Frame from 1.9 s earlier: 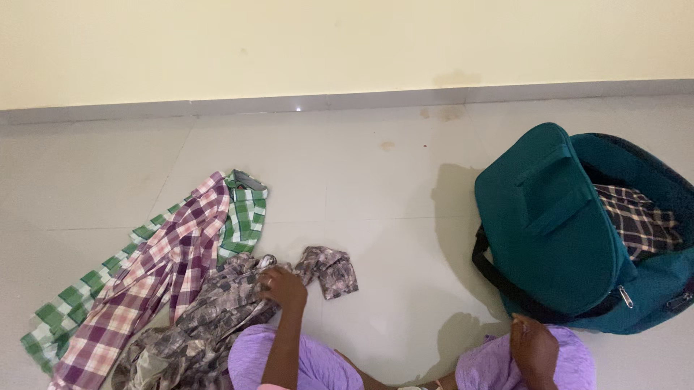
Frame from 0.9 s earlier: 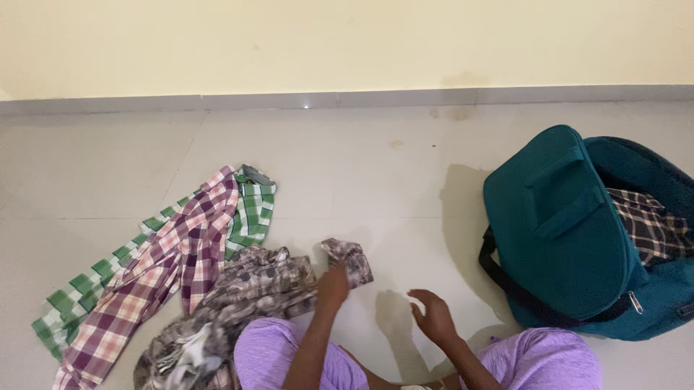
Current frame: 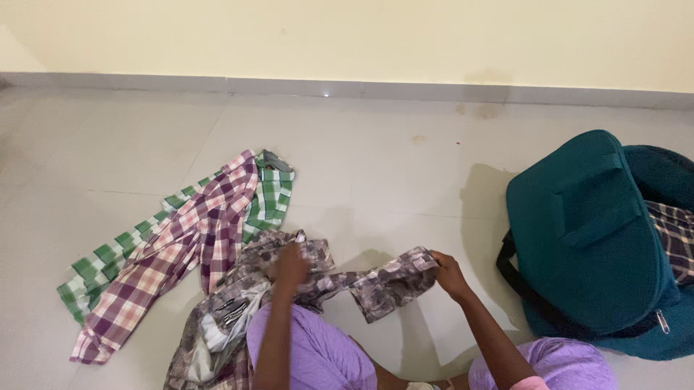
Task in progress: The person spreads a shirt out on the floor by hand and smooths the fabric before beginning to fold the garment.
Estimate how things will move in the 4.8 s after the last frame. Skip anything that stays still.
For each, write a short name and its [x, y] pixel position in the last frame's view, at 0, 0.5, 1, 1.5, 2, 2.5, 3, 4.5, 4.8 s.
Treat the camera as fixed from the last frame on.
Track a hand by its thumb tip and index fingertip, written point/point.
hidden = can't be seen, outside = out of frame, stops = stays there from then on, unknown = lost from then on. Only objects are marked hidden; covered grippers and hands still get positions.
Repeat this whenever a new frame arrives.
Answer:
grey-brown patterned shirt: [258, 287] [268, 280] [330, 253] [376, 245] [358, 264] [378, 271] [387, 278] [387, 286] [383, 266]
left hand: [308, 258]/[299, 249] [246, 283]/[236, 282] [332, 199]/[328, 211] [398, 205]/[399, 193] [427, 256]/[430, 242] [366, 270]/[362, 243] [389, 259]/[388, 256] [262, 215]/[263, 213] [288, 192]/[284, 190]
right hand: [424, 262]/[421, 264] [411, 301]/[413, 273] [417, 289]/[417, 275] [459, 290]/[470, 270] [429, 261]/[443, 222] [457, 270]/[460, 266] [437, 307]/[444, 275] [474, 286]/[462, 274] [492, 244]/[484, 239]

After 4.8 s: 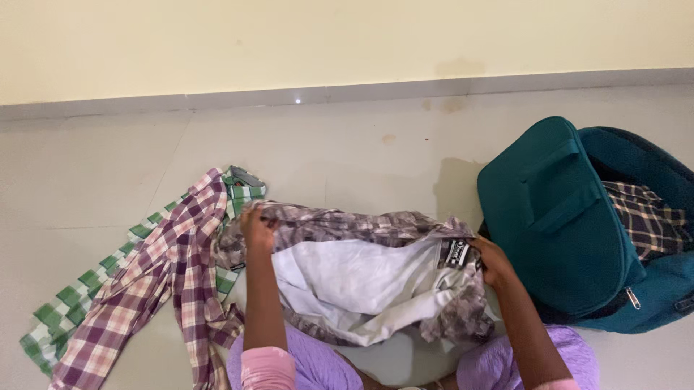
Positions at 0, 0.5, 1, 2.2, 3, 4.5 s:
grey-brown patterned shirt: [363, 273] [372, 265] [369, 261] [350, 268] [349, 269] [347, 272]
left hand: [260, 207]/[256, 205] [296, 211]/[287, 203] [328, 258]/[315, 241] [323, 280]/[296, 256] [322, 280]/[297, 255] [337, 275]/[328, 259]
right hand: [469, 239]/[461, 235] [479, 212]/[475, 215] [474, 258]/[476, 249] [514, 268]/[526, 255] [495, 280]/[501, 267] [481, 324]/[486, 321]

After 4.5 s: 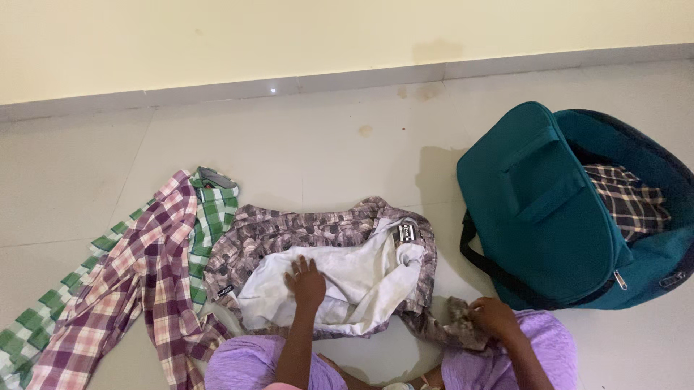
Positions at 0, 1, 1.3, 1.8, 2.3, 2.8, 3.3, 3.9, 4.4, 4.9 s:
grey-brown patterned shirt: [331, 271] [327, 269] [328, 269] [329, 267] [335, 253] [335, 256] [333, 256] [333, 257] [351, 246] [350, 243]
left hand: [322, 274]/[311, 258] [428, 303]/[416, 258] [419, 282]/[416, 260] [417, 273]/[417, 252] [395, 246]/[396, 233] [413, 261]/[392, 235] [376, 231]/[372, 227] [361, 230]/[362, 226] [332, 215]/[334, 215] [325, 209]/[326, 207]
right hand: [466, 312]/[471, 309] [422, 229]/[428, 230] [423, 227]/[429, 220] [423, 201]/[423, 199] [440, 178]/[441, 174] [416, 203]/[416, 192] [426, 216]/[426, 210] [431, 211]/[430, 219] [464, 206]/[458, 201] [459, 186]/[457, 183]

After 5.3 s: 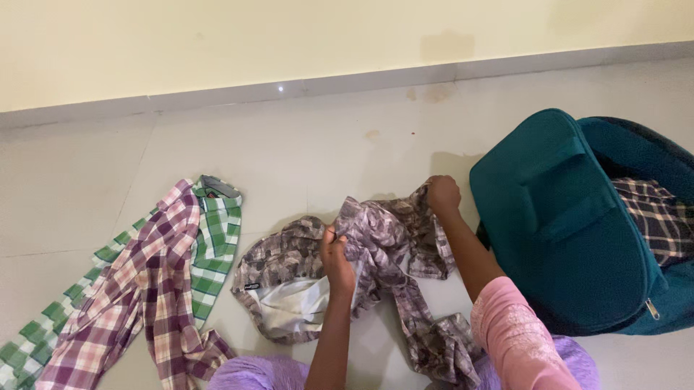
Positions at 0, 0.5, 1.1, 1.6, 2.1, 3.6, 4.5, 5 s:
grey-brown patterned shirt: [356, 269] [350, 268] [341, 270] [346, 282] [350, 287] [355, 293] [350, 292] [360, 279]
left hand: [344, 240]/[345, 228] [337, 265]/[334, 244] [383, 286]/[390, 265] [434, 302]/[440, 276] [410, 268]/[415, 255] [451, 298]/[450, 273] [334, 282]/[323, 264] [315, 272]/[298, 253]
right hand: [436, 186]/[431, 183] [427, 182]/[431, 183] [432, 138]/[428, 136] [450, 245]/[450, 238] [412, 375]/[421, 373] outside [457, 255]/[458, 259] [504, 250]/[506, 252]

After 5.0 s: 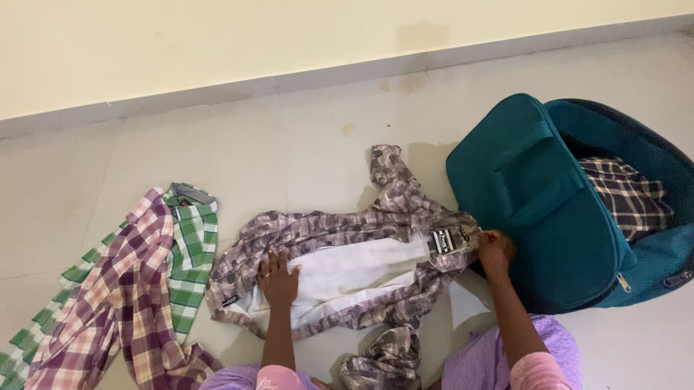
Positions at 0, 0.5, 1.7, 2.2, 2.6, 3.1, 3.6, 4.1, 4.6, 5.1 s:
grey-brown patterned shirt: [345, 269] [339, 269] [339, 266] [344, 262] [346, 268] [340, 269] [339, 260] [340, 273] [341, 287] [341, 287]
left hand: [300, 266]/[282, 248] [287, 257]/[270, 245] [239, 319]/[236, 337] [261, 308]/[254, 307] [233, 299]/[233, 302] [246, 295]/[240, 302] [256, 294]/[243, 303] [232, 303]/[226, 310] [233, 312]/[198, 313] [220, 309]/[216, 306]
right hand: [481, 230]/[484, 231] [464, 232]/[464, 230] [404, 358]/[420, 352] [412, 387]/[417, 368] [468, 341]/[463, 341] outside [413, 327]/[426, 331] [437, 336]/[438, 345] [435, 317]/[442, 321] [428, 268]/[423, 259]

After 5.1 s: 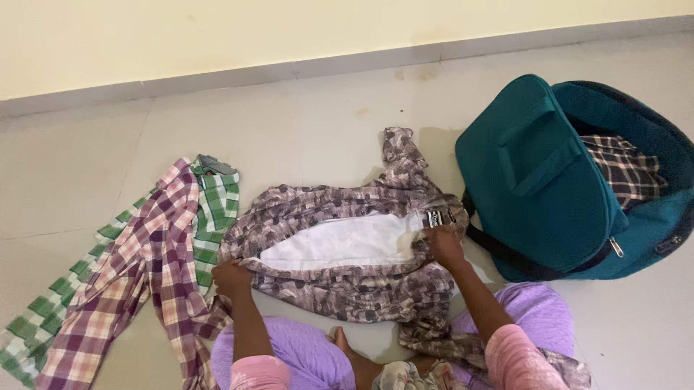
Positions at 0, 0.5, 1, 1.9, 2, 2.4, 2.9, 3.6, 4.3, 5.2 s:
left hand: [240, 265]/[237, 262] [238, 260]/[239, 255] [241, 249]/[230, 246] [234, 255]/[227, 256] [231, 251]/[225, 253] [228, 246]/[218, 247] [228, 232]/[225, 221] [240, 233]/[235, 226] [219, 252]/[210, 243] [249, 254]/[243, 258]
right hand: [429, 234]/[424, 227] [453, 231]/[447, 230] [470, 220]/[468, 216] [427, 240]/[435, 225] [429, 241]/[435, 227] [451, 219]/[451, 218] [465, 211]/[466, 206] [458, 221]/[460, 215] [450, 238]/[456, 222] [421, 309]/[427, 292]

